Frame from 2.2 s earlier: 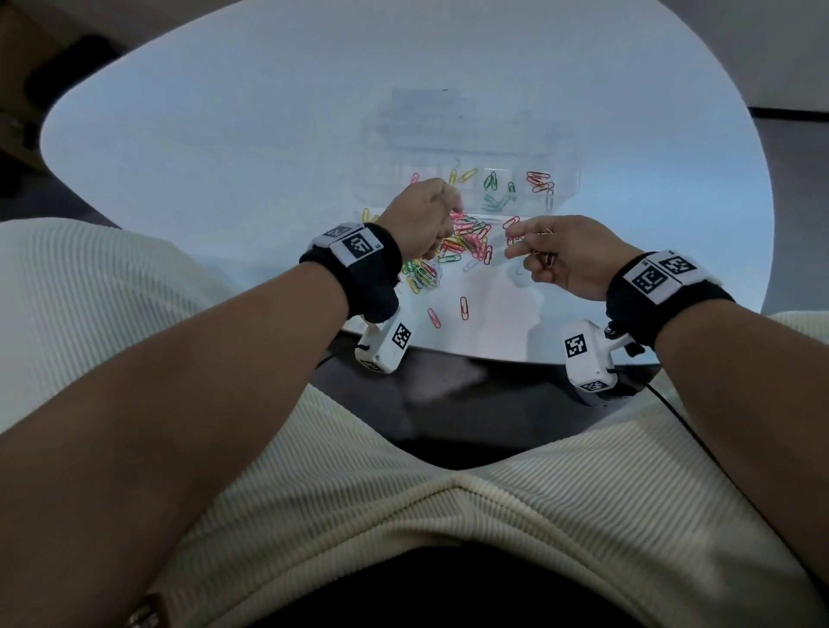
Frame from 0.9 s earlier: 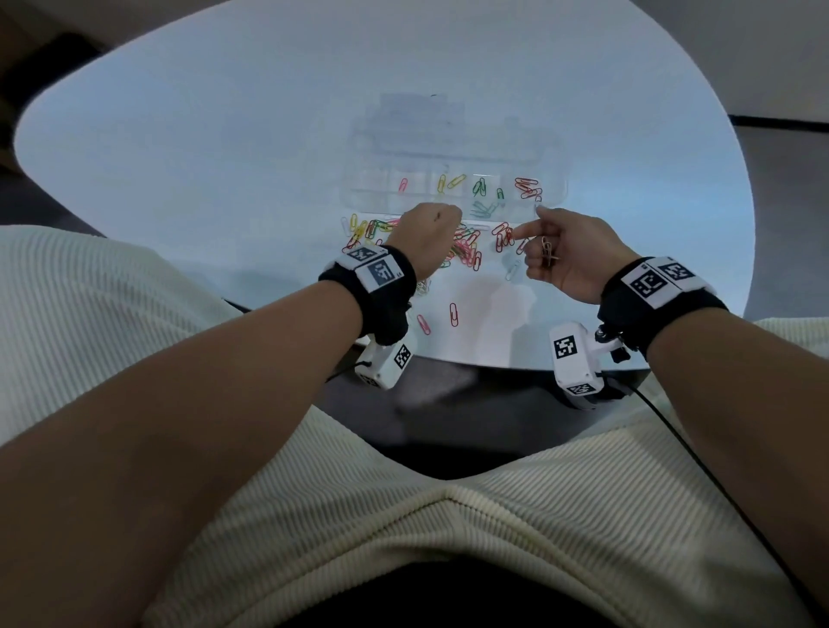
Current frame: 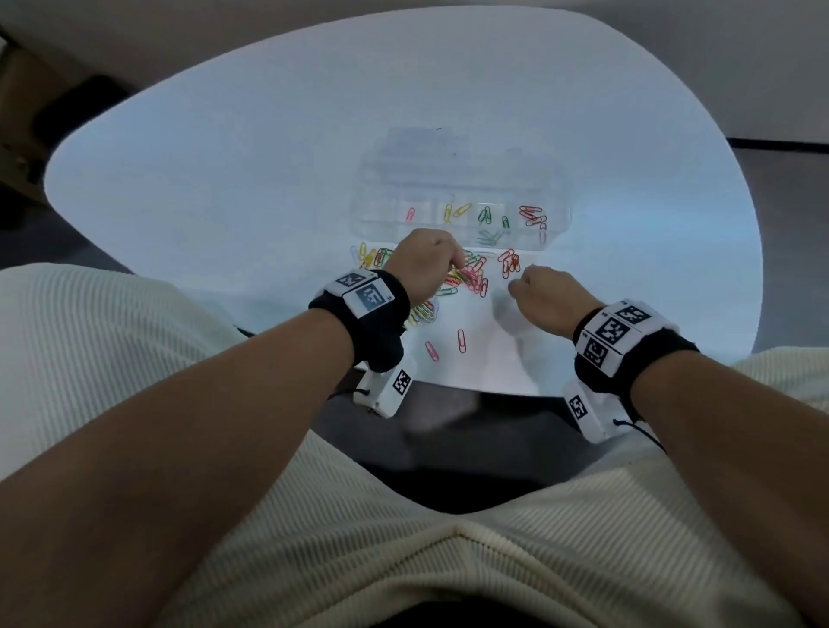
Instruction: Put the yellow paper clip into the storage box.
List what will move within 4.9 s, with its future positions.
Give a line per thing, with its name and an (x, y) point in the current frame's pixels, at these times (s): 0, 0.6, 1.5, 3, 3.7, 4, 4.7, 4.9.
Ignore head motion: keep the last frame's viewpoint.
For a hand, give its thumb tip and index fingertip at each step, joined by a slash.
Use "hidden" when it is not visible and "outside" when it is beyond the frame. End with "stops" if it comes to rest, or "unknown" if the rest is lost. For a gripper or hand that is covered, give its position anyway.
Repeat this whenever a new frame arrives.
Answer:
bunch of red paper clips: (469, 245) (413, 223) hidden hidden hidden hidden hidden hidden
left hand: (444, 249)/(460, 269) (352, 183)/(373, 187) (364, 151)/(380, 159) (471, 283)/(479, 289) (501, 251)/(492, 266) (505, 263)/(489, 262) (495, 282)/(487, 276) (500, 289)/(487, 283)
right hand: (518, 286)/(524, 304) (399, 199)/(389, 200) (417, 106)/(401, 136) (575, 270)/(570, 261) (517, 301)/(537, 302) (520, 299)/(539, 307) (516, 256)/(526, 264) (513, 267)/(517, 272)

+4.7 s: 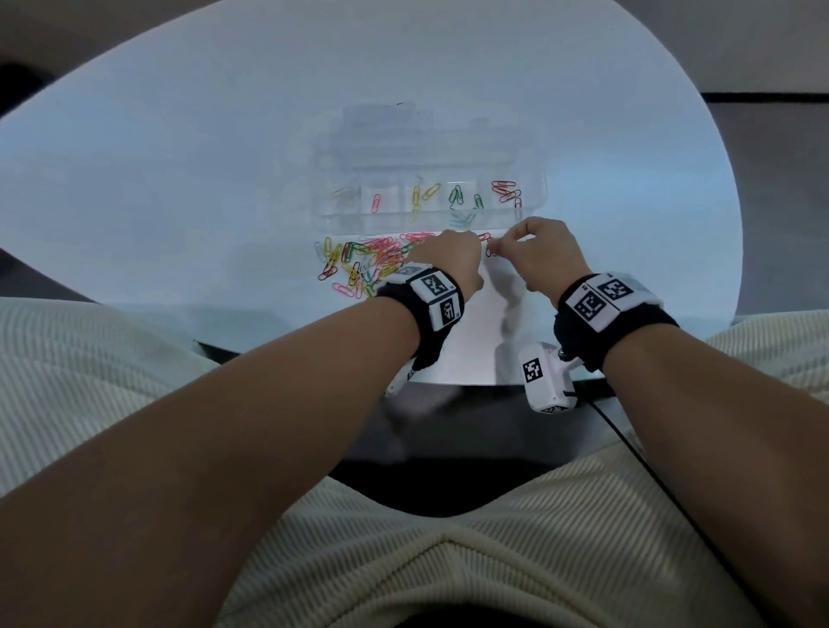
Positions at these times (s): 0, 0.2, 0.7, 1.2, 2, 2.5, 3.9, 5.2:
red paper clip: hidden hidden hidden hidden (469, 225) (473, 227) (462, 207) (458, 188)
red paper clip: hidden hidden hidden hidden hidden hidden (477, 206) (470, 186)
left hand: (472, 270)/(463, 264) (478, 278)/(464, 272) (472, 211)/(462, 225) (462, 214)/(474, 222) (460, 226)/(472, 244) (466, 212)/(471, 236) (443, 198)/(453, 226) (454, 189)/(466, 215)
right hand: (491, 241)/(503, 248) (489, 252)/(494, 257) (519, 245)/(535, 244) (502, 256)/(489, 270) (492, 217)/(487, 250) (493, 215)/(487, 244) (489, 203)/(495, 212) (478, 184)/(489, 196)

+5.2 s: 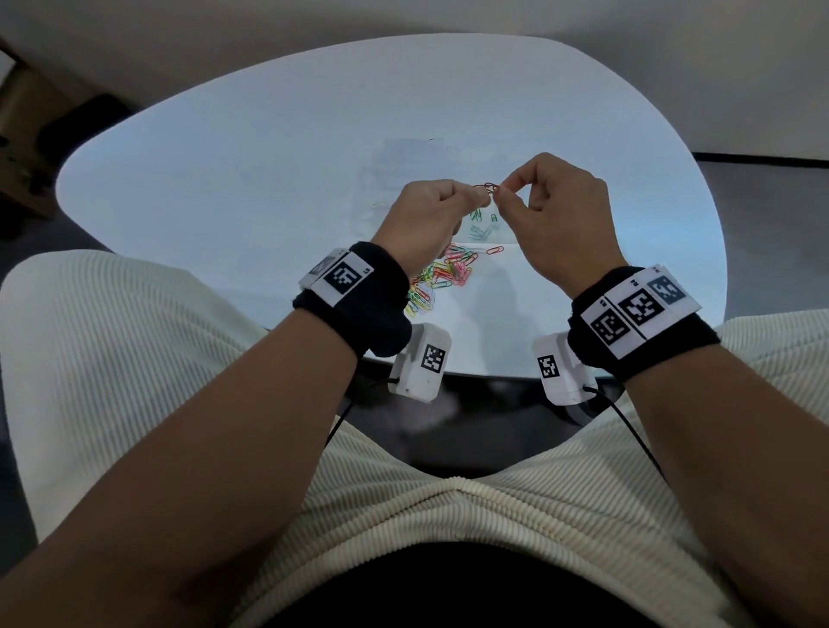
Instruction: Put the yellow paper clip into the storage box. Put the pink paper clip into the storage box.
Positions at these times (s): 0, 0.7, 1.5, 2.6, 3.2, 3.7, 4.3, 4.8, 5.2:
red paper clip: (483, 188) (471, 192) (468, 222) hidden hidden hidden hidden hidden hidden
left hand: (480, 188)/(488, 209) (450, 194)/(442, 209) (464, 192)/(461, 225) (419, 185)/(416, 208) (373, 206)/(374, 217) (374, 173)/(387, 179) (521, 182)/(525, 183) (508, 175)/(519, 168) (435, 258)/(441, 257)
right hand: (499, 186)/(507, 196) (493, 200)/(497, 206) (502, 198)/(509, 206) (561, 159)/(509, 170) (482, 241)/(493, 245) (433, 208)/(437, 208) (587, 118)/(562, 158) (544, 172)/(532, 177) (504, 263)/(489, 247)

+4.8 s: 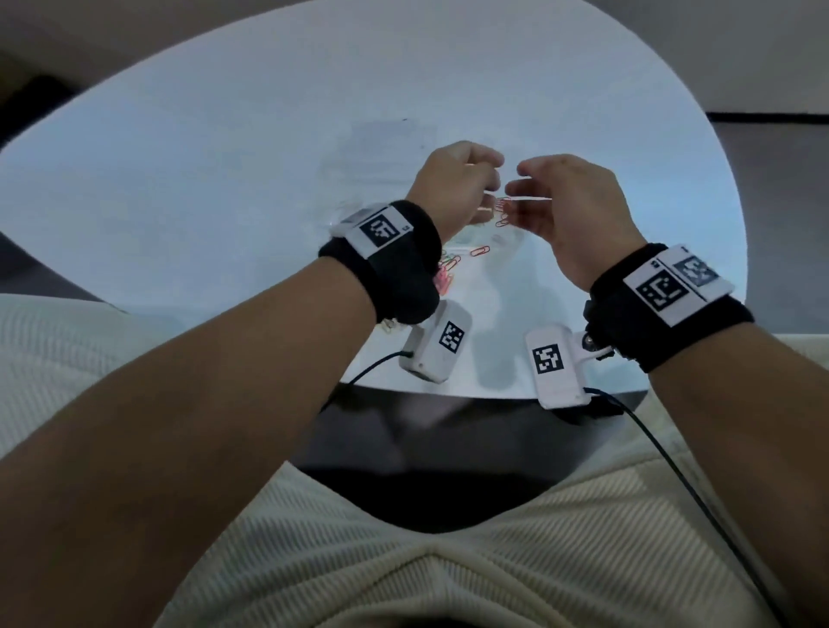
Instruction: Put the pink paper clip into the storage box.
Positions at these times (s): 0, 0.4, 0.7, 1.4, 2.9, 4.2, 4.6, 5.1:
left hand: (487, 173)/(501, 163) (408, 269)/(415, 267) (394, 283)/(408, 275) (405, 273)/(409, 268) (410, 291)/(399, 288) (384, 268)/(386, 276) (380, 279)/(386, 277) (386, 287)/(387, 288)
right hand: (530, 168)/(516, 174) (488, 270)/(472, 249) (479, 294)/(456, 262) (474, 293)/(479, 296) (474, 263)/(479, 263) (443, 301)/(418, 285) (446, 300)/(422, 283) (445, 290)/(439, 293)

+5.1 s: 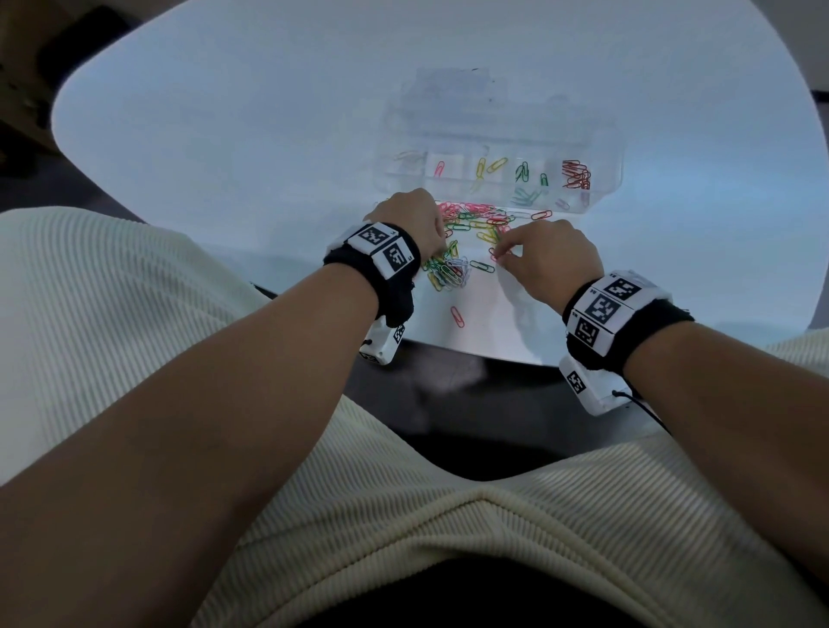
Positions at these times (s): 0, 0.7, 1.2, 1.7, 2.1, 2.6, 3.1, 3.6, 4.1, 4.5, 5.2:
left hand: (443, 244)/(444, 244) (447, 249)/(441, 243) (465, 225)/(453, 221) (458, 217)/(447, 190) (505, 174)/(504, 181) (572, 126)/(572, 139) (602, 123)/(598, 134) (504, 204)/(515, 206) (507, 218)/(499, 213) (487, 216)/(492, 221) (483, 196)/(484, 207)
right hand: (503, 252)/(496, 255) (515, 264)/(515, 262) (520, 233)/(522, 235) (549, 208)/(567, 215) (619, 130)/(581, 158) (649, 88)/(610, 135) (680, 85)/(661, 89) (557, 223)/(535, 203) (535, 243)/(542, 244) (529, 255)/(551, 260) (537, 217)/(530, 214)

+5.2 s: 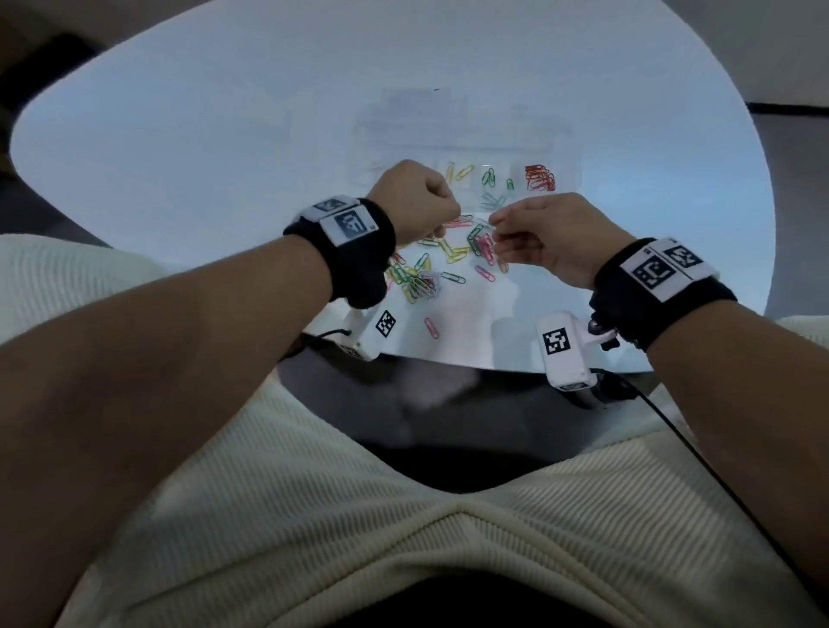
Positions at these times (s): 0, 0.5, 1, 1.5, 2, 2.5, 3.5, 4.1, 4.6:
left hand: (447, 209)/(449, 220) (394, 259)/(397, 268) (391, 254)/(401, 245) (396, 249)/(400, 249) (408, 234)/(406, 234) (403, 200)/(396, 218) (531, 158)/(544, 171) (556, 102)/(546, 129) (445, 270)/(455, 264)
right hand: (500, 228)/(493, 224) (430, 277)/(427, 283) (441, 273)/(440, 272) (455, 254)/(459, 257) (472, 250)/(473, 260) (503, 237)/(497, 245) (599, 105)/(562, 145) (628, 91)/(596, 113) (503, 248)/(512, 245)

